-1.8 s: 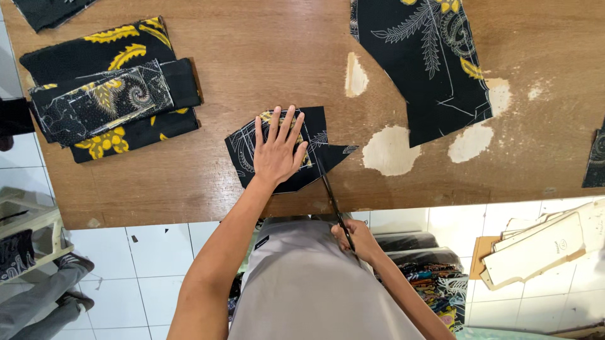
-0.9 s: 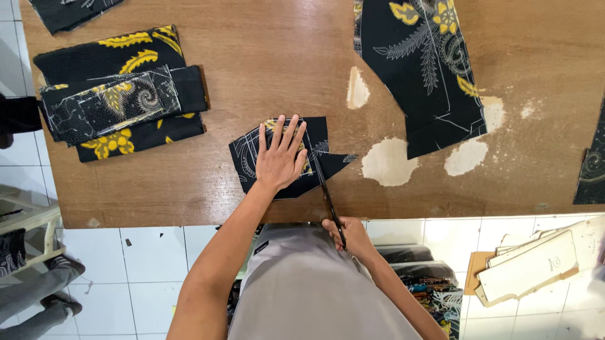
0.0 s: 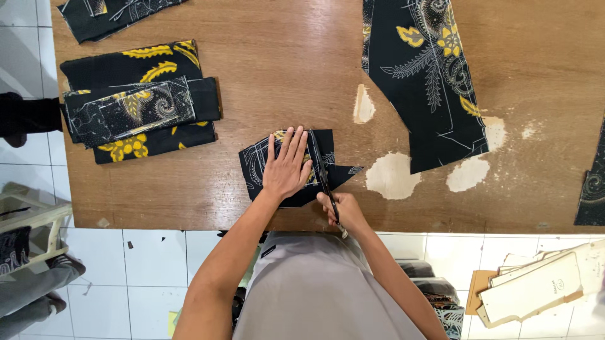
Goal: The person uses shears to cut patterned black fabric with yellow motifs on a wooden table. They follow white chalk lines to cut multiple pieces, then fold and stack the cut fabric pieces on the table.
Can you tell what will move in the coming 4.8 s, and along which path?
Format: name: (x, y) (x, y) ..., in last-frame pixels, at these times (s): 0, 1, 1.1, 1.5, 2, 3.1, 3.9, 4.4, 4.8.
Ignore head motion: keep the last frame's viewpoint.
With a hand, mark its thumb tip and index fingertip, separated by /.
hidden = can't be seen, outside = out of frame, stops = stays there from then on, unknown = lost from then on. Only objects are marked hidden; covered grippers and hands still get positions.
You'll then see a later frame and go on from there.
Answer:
black shears: (328, 192) (332, 246) (319, 239) (309, 235) (302, 224) (286, 195) (436, 186) (512, 156) (506, 162)
small pocket-shaped fabric piece with yellow leaves: (285, 166) (295, 157) (295, 157) (299, 157) (298, 156) (299, 157) (300, 145) stops
pointed black fabric scrap: (337, 168) (337, 168) (337, 168) (337, 168) (337, 168) (337, 168) (365, 163) hidden hidden
left hand: (310, 162)/(303, 133) (271, 206)/(271, 198) (273, 211)/(272, 200) (271, 194)/(267, 168) (270, 196)/(265, 168) (268, 197)/(261, 166) (366, 198)/(369, 192) (288, 259)/(282, 246) (327, 172)/(315, 148)
right hand: (319, 198)/(327, 213) (333, 265)/(344, 274) (323, 262)/(335, 269) (304, 252)/(319, 263) (297, 239)/(307, 253) (278, 205)/(290, 220) (425, 208)/(422, 218) (494, 163)/(488, 180) (489, 171)/(481, 185)

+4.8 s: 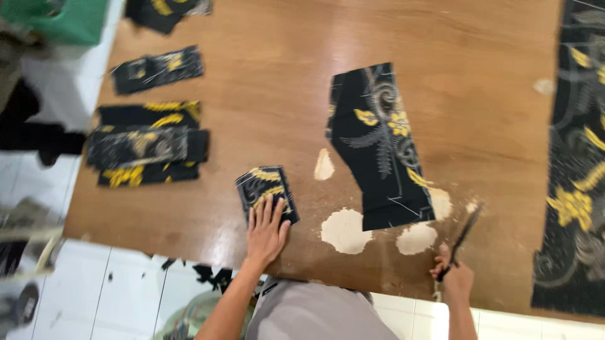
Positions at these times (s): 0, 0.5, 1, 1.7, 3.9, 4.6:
black shears: (458, 244) (440, 307) (460, 271) (442, 240) hidden (388, 212)
small pocket-shaped fabric piece with yellow leaves: (266, 195) (240, 100) stops
long black fabric panel with yellow flower: (378, 144) (378, 144) (381, 143) (357, 175) (299, 198) (278, 204)
left hand: (285, 223)/(277, 200) (295, 128)/(292, 104) (410, 231)/(416, 218) (315, 255)/(317, 250) (356, 215)/(346, 195) (350, 227)/(341, 206)
right hand: (442, 250)/(437, 263) (421, 308)/(413, 324) (439, 284)/(439, 306) (433, 263)/(429, 266) unknown

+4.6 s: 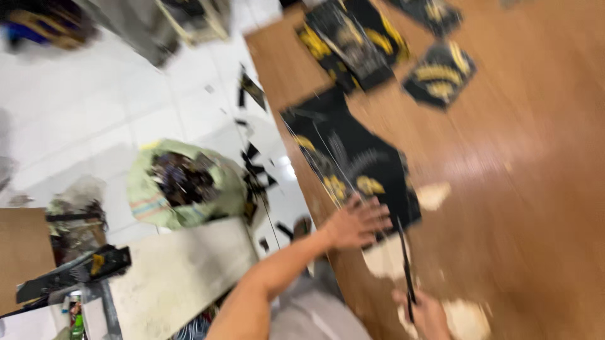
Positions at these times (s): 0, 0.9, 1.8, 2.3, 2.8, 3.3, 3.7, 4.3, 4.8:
black shears: (407, 272) (377, 292) (383, 279) (380, 275) (376, 266) (375, 259) (372, 247) (359, 215) (351, 201)
long black fabric panel with yellow flower: (354, 165) (352, 160) (353, 164) (353, 168) (350, 167) (353, 169) (354, 166) (352, 158) (349, 152)
thin fabric edge strip: hidden hidden hidden hidden hidden hidden (350, 225) (345, 207) (342, 206)
left hand: (376, 243)/(392, 223) (344, 247)/(348, 250) (353, 236)/(355, 239) (352, 230)/(354, 234) (352, 230)/(353, 233) (350, 220)/(352, 225) (349, 219)/(352, 223) stops
right hand: (394, 288)/(402, 300) (376, 311)/(379, 322) (378, 295)/(391, 310) (376, 290)/(388, 306) (372, 279)/(384, 295) (371, 271)/(381, 287) (368, 256)/(378, 270) (357, 224)/(367, 238) (344, 203)/(354, 217)

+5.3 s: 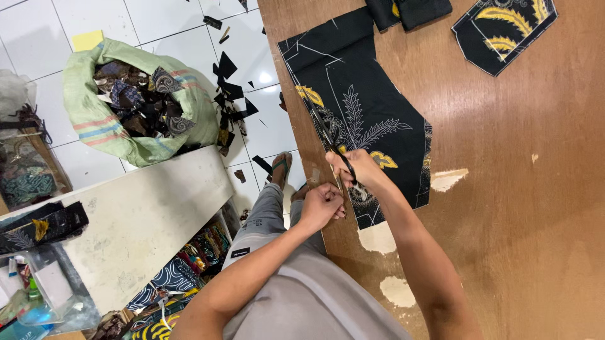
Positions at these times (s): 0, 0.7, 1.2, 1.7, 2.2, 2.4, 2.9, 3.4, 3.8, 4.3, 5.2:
black shears: (335, 149) (308, 109) (349, 176) (422, 242) (368, 277) (362, 271) (358, 251) (373, 253) (360, 261) (378, 296) (457, 285)
long black fabric panel with yellow flower: (359, 121) (354, 118) (363, 124) (372, 102) (412, 148) (423, 160) (440, 167) (441, 166) (448, 171) (444, 160) (441, 164)
left hand: (342, 198)/(342, 198) (339, 197)/(338, 197) (278, 194)/(281, 193) (335, 160)/(352, 143) (415, 203)/(440, 198) (427, 214)/(452, 209) (431, 230)/(456, 230) (432, 231)/(456, 232) (435, 235)/(460, 236) (429, 239)/(457, 237) (418, 267)/(434, 253)
right hand: (330, 159)/(340, 176) (306, 125)/(319, 144) (342, 193)/(351, 201) (399, 254)/(390, 258) (353, 275)/(340, 282) (348, 272)/(332, 280) (346, 256)/(332, 257) (362, 255)/(346, 260) (346, 266)/(334, 270) (359, 307)/(353, 315) (459, 307)/(452, 305)

